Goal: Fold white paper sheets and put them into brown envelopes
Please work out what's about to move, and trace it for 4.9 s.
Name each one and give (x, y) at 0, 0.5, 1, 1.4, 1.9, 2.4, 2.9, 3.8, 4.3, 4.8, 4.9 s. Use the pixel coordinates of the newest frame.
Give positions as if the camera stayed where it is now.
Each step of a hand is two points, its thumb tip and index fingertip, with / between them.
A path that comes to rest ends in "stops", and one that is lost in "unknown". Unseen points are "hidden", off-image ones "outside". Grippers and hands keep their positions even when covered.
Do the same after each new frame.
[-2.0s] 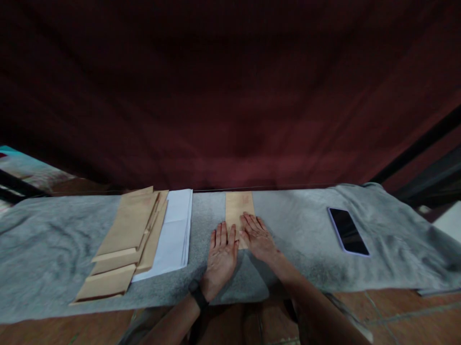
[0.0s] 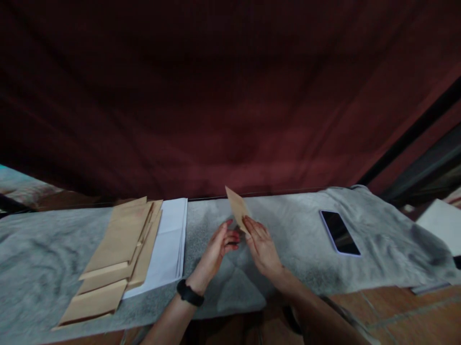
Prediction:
brown envelope: (239, 210) (233, 217) (239, 229) stops
left hand: (230, 228)/(233, 224) (247, 244)/(244, 233) (234, 251)/(224, 229) (227, 245)/(228, 236) (246, 235)/(249, 224) (250, 214)/(249, 204) (246, 247)/(251, 230) (259, 302)/(258, 264) (257, 295)/(256, 263) (244, 282)/(246, 260) (241, 280)/(242, 259)
right hand: (249, 238)/(243, 221) (253, 238)/(244, 229) (257, 240)/(249, 226) (243, 257)/(240, 239) (234, 279)/(231, 256) (234, 289)/(229, 257) (247, 249)/(244, 261) (243, 234)/(241, 221) (244, 234)/(245, 220) (247, 255)/(245, 236) (250, 256)/(247, 238)

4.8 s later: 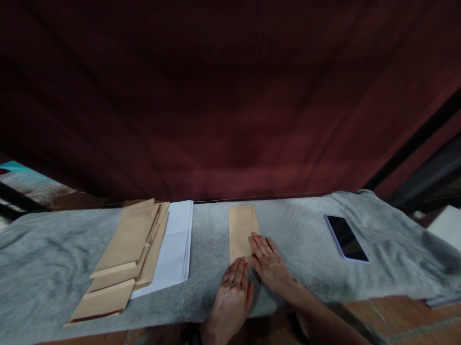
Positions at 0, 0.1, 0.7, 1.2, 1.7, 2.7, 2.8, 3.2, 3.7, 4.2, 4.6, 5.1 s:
brown envelope: (244, 235) (244, 235) (244, 235) (244, 235) (244, 235) (244, 235) (244, 235) (244, 235) (244, 235) (244, 235) (244, 233) (255, 226)
left hand: (250, 285)/(251, 263) (246, 283)/(248, 262) (251, 248)/(248, 232) (257, 220)/(254, 209) (254, 251)/(257, 234) (253, 293)/(252, 266) (254, 294)/(252, 266) (256, 296)/(252, 266) (253, 294)/(249, 265) (236, 263)/(238, 256) (236, 257)/(236, 257) (256, 256)/(246, 254)
right hand: (253, 258)/(250, 239) (256, 259)/(252, 241) (260, 260)/(256, 243) (258, 259)/(256, 243) (263, 261)/(257, 244) (260, 280)/(256, 257) (261, 280)/(257, 257) (263, 281)/(260, 255) (261, 290)/(255, 265) (264, 283)/(256, 263) (267, 274)/(255, 265) (270, 246)/(266, 247)

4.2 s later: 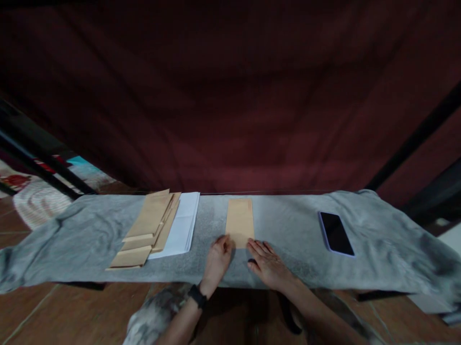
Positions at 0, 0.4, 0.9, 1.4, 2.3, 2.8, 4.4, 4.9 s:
brown envelope: (240, 222) (239, 221) (248, 215) (255, 228) (249, 234) (249, 234) (289, 219) (295, 222)
left hand: (229, 244)/(232, 239) (229, 239)/(230, 239) (243, 237)/(236, 237) (249, 250)/(241, 252) (257, 223)/(260, 216) (253, 234)/(257, 222) (190, 233)/(187, 230) (186, 229)/(186, 228)
right hand: (251, 263)/(246, 246) (253, 255)/(244, 247) (258, 232)/(256, 234) (265, 228)/(264, 230) (249, 249)/(246, 234) (257, 253)/(248, 244) (283, 224)/(282, 215) (270, 224)/(269, 217)

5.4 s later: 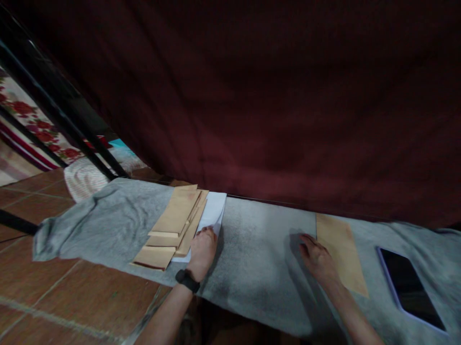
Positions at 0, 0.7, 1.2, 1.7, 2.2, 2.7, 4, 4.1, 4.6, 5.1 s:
white paper sheet: (207, 224) (230, 226) (249, 239) (249, 247) (277, 236) (275, 244) (274, 245) (274, 245) (276, 248) (272, 248)
brown envelope: (189, 232) (189, 232) (189, 232) (215, 244) (190, 237) (186, 235) stops
left hand: (211, 234)/(211, 235) (239, 238)/(242, 242) (264, 255)/(269, 256) (239, 250)/(245, 239) (208, 236)/(214, 228) (236, 233)/(235, 224) (260, 254)/(257, 236) (260, 254)/(257, 236) (258, 256)/(256, 237) (264, 262)/(267, 243)
right hand: (303, 246)/(298, 238) (318, 247)/(312, 243) (266, 241)/(262, 241) (270, 245)/(264, 242) (305, 239)/(300, 237) (303, 249)/(298, 247) (291, 257)/(296, 242) (300, 255)/(301, 241) (303, 258)/(302, 247) (270, 266)/(268, 248)

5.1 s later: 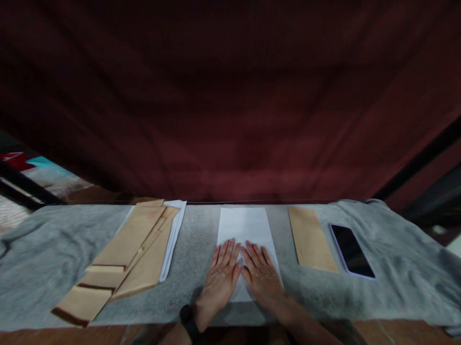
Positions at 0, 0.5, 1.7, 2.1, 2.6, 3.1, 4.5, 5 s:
white paper sheet: (246, 249) (246, 249) (246, 249) (246, 249) (246, 249) (246, 249) (245, 238) (246, 240)
left hand: (237, 266)/(239, 246) (234, 263)/(231, 243) (239, 240)/(239, 226) (235, 236)/(233, 222) (228, 244)/(226, 227) (234, 266)/(231, 244) (222, 263)/(228, 262) (220, 255)/(222, 253)
right hand: (243, 268)/(241, 251) (254, 262)/(257, 242) (248, 233)/(248, 223) (251, 230)/(252, 219) (252, 238)/(256, 221) (248, 266)/(251, 244) (282, 255)/(266, 244) (273, 247)/(275, 256)

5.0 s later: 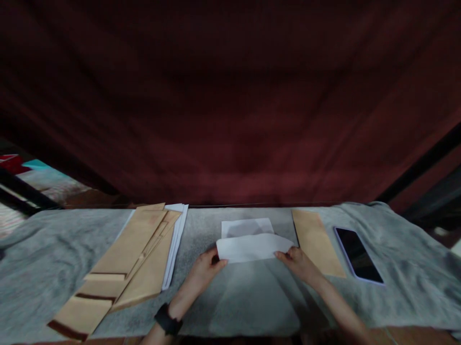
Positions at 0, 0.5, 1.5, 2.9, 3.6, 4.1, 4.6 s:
left hand: (224, 260)/(226, 258) (225, 258)/(226, 247) (229, 249)/(231, 242) (231, 246)/(227, 232) (244, 254)/(243, 235) (235, 252)/(230, 234) (235, 251)/(230, 235)
right hand: (278, 252)/(280, 260) (280, 252)/(280, 234) (275, 244)/(275, 234) (266, 241)/(271, 228) (254, 250)/(255, 234) (277, 240)/(276, 229) (277, 244)/(275, 245)

